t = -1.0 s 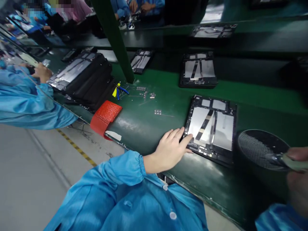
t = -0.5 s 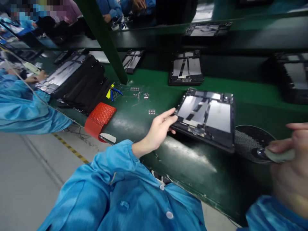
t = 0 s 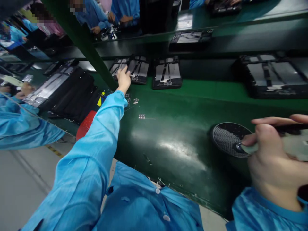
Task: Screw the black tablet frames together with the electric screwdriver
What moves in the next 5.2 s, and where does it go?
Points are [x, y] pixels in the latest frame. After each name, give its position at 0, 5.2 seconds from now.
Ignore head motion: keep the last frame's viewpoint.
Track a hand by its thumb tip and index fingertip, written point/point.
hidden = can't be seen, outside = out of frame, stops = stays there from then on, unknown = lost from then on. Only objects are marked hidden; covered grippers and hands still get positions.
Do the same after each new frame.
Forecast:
black tablet frame: [167, 72] [157, 118]
left hand: [139, 71]/[136, 65] [165, 135]/[165, 125]

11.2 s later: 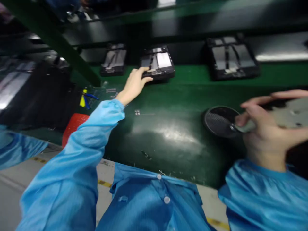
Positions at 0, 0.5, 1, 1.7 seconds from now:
black tablet frame: [158, 63] [181, 122] stops
pale green electric screwdriver: [282, 117] outside [287, 109] [265, 121]
left hand: [151, 80]/[149, 70] [156, 149]/[161, 136] [158, 151]/[164, 129] [137, 111]/[135, 104]
right hand: [250, 109]/[278, 101] [263, 111]/[282, 103] [230, 106]/[243, 97] [243, 110]/[253, 100]

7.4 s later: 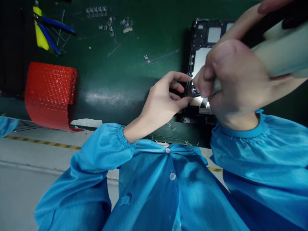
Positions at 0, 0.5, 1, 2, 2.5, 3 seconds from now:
black tablet frame: [207, 64] [248, 83] [222, 71] [209, 64] [207, 63] [217, 71]
left hand: [188, 98]/[189, 82] [194, 97]/[182, 85] [196, 97]/[192, 85] [189, 97]/[202, 89] [190, 95]/[194, 97] [197, 105]/[203, 87]

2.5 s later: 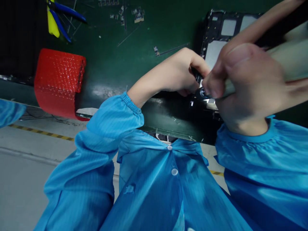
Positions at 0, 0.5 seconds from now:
black tablet frame: [219, 55] [229, 64]
left hand: [197, 89]/[203, 90] [204, 99]/[212, 80]

